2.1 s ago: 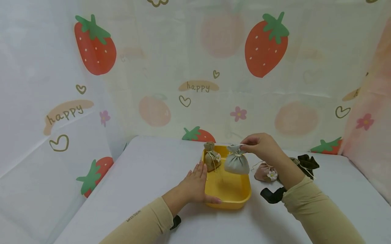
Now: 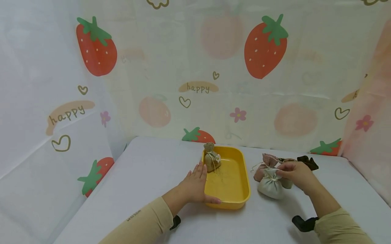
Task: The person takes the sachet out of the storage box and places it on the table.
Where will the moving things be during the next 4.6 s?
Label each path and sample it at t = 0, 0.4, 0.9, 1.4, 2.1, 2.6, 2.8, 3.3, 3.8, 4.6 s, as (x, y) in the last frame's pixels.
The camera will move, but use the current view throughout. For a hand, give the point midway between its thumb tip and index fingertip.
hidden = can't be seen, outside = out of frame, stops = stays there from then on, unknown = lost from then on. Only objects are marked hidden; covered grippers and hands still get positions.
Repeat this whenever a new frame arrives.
right hand: (267, 169) (268, 169) (270, 166) (272, 159) (251, 143) (231, 142) (225, 141) (214, 141) (212, 141) (208, 144)

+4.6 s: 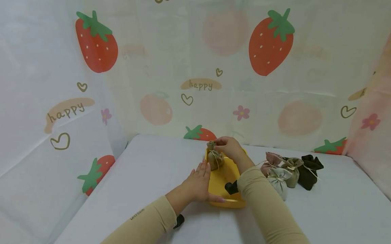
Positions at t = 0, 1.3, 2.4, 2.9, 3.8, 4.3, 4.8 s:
brown burlap drawstring sachet: (214, 158) (216, 159) (228, 149) (250, 144) (301, 161) (311, 174) (306, 186)
right hand: (210, 143) (215, 147) (230, 134) (252, 129) (302, 145) (311, 159) (304, 170)

